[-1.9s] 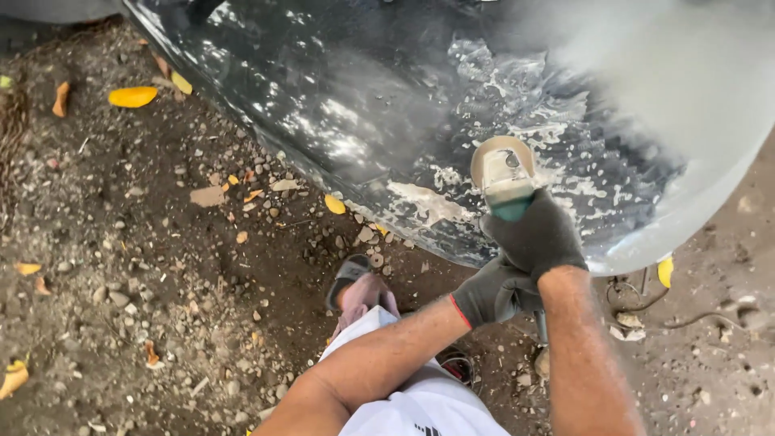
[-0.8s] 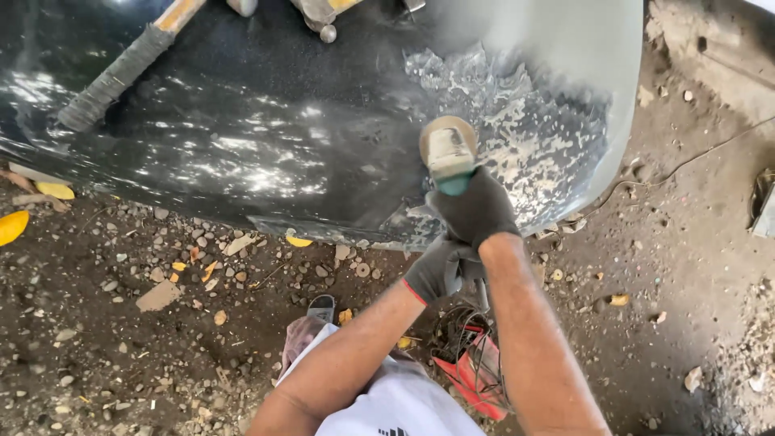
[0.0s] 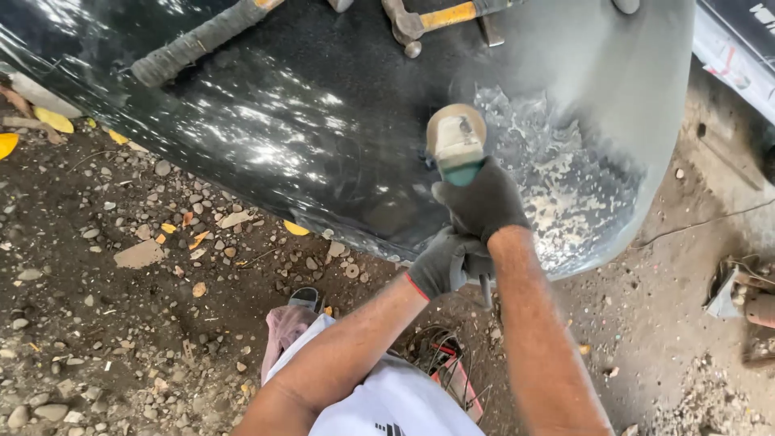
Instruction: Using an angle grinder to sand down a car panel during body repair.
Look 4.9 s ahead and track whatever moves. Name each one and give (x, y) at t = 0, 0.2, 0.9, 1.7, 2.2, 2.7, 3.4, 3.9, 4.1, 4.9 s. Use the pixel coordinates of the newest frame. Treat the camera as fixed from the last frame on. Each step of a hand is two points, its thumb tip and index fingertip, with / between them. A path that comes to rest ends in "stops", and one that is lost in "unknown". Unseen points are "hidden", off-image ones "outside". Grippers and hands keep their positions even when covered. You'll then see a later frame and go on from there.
teal and silver angle grinder: (461, 168) (458, 165) (468, 189) (491, 250) (473, 247) (450, 254) (474, 246) (495, 284) (482, 289) (463, 273)
left hand: (483, 256)/(492, 247) (483, 245)/(488, 230) (495, 261)/(501, 240) (485, 332)/(498, 338) (478, 339)/(488, 324) unknown
right hand: (438, 189)/(464, 169) (436, 188)/(460, 166) (450, 205)/(471, 186) (471, 260)/(498, 248) (408, 233)/(423, 213) (342, 248)/(346, 221) (434, 254)/(442, 232) (466, 287)/(488, 277) (463, 292)/(487, 283) (447, 282)/(474, 263)

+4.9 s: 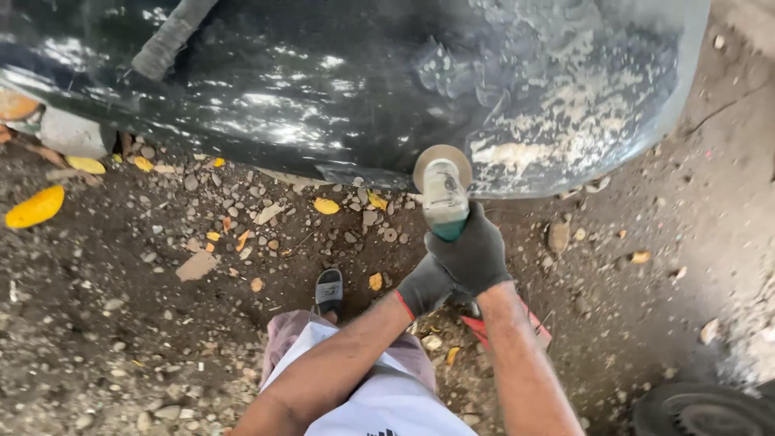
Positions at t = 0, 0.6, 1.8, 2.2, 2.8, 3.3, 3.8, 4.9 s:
teal and silver angle grinder: (447, 223) (437, 211) (382, 209) (387, 217) (502, 238) (518, 279) (568, 307) (486, 248)
left hand: (477, 277)/(480, 249) (500, 238)/(501, 215) (461, 236)/(451, 210) (465, 241)/(464, 216) (513, 293)/(518, 269) (536, 350)/(547, 332) (550, 365)/(547, 328) (498, 312)/(494, 296)
right hand: (427, 236)/(453, 210) (412, 242)/(419, 204) (370, 246)/(377, 205) (372, 241)/(382, 206) (495, 251)/(519, 229) (521, 294)/(545, 272) (556, 308)/(559, 297) (486, 266)/(481, 246)

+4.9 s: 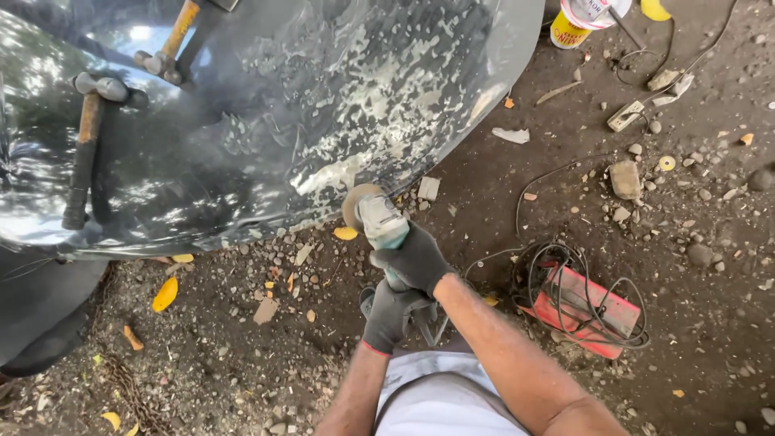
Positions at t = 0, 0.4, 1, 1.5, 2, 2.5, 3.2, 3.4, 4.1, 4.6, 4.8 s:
teal and silver angle grinder: (389, 236) (412, 215) (397, 229) (378, 243) (390, 235) (406, 228) (420, 224) (426, 234) (443, 195) (413, 236) (425, 216)
left hand: (426, 296)/(425, 279) (441, 284)/(442, 271) (423, 297)/(424, 278) (410, 308)/(408, 290) (415, 303)/(413, 283) (423, 298)/(422, 280) (433, 296)/(433, 282) (440, 310)/(442, 290) (455, 264)/(456, 255) (434, 311)/(434, 293) (445, 291)/(446, 276)
right hand: (376, 258)/(382, 235) (395, 231)/(403, 205) (380, 247)/(390, 223) (363, 263)/(374, 238) (373, 253)/(383, 230) (387, 243)/(397, 221) (402, 236)/(409, 218) (407, 250)/(415, 226) (427, 203)/(431, 191) (398, 247)/(403, 226) (405, 233)/(414, 209)

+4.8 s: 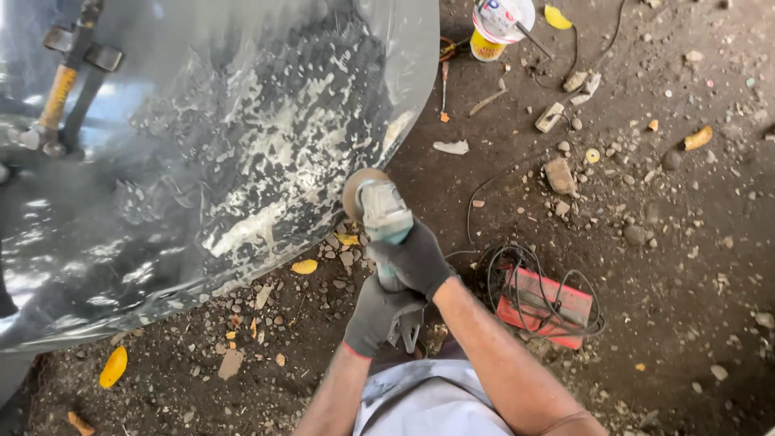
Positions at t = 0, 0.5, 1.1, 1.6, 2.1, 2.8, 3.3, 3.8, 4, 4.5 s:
teal and silver angle grinder: (387, 228) (415, 193) (466, 163) (464, 141) (491, 101) (552, 72) (458, 75) (422, 158) (418, 167) (413, 148)
left hand: (419, 298)/(418, 283) (439, 255)/(437, 244) (480, 236)/(476, 224) (501, 214)/(502, 191) (530, 179)/(534, 162) (575, 144)/(559, 117) (518, 118)/(484, 102) (496, 166)/(475, 162) (493, 167)/(474, 165) (491, 150)/(473, 148)
right hand: (371, 248)/(376, 223) (400, 203)/(402, 188) (446, 175)/(448, 165) (450, 157)/(469, 126) (479, 118)/(500, 91) (540, 88)/(536, 77) (455, 94)/(446, 90) (434, 175)/(414, 166) (434, 179)/(416, 170) (426, 162)/(406, 146)

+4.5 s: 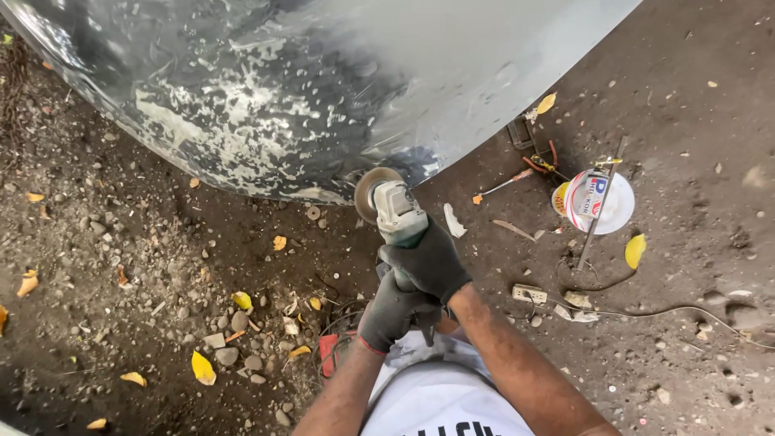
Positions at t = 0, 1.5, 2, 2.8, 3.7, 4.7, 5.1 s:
teal and silver angle grinder: (402, 229) (499, 178) (467, 202) (561, 150) (570, 156) (553, 170) (504, 179)
left hand: (436, 305)/(434, 285) (510, 254)/(511, 237) (492, 277)/(492, 261) (575, 222)/(575, 209) (585, 229)/(584, 213) (571, 243)/(566, 232) (533, 246)/(529, 236)
right hand: (385, 252)/(398, 222) (476, 195)/(487, 176) (450, 222)/(460, 200) (543, 158)/(542, 150) (552, 171)/(548, 162) (539, 187)/(539, 169) (489, 205)/(490, 182)

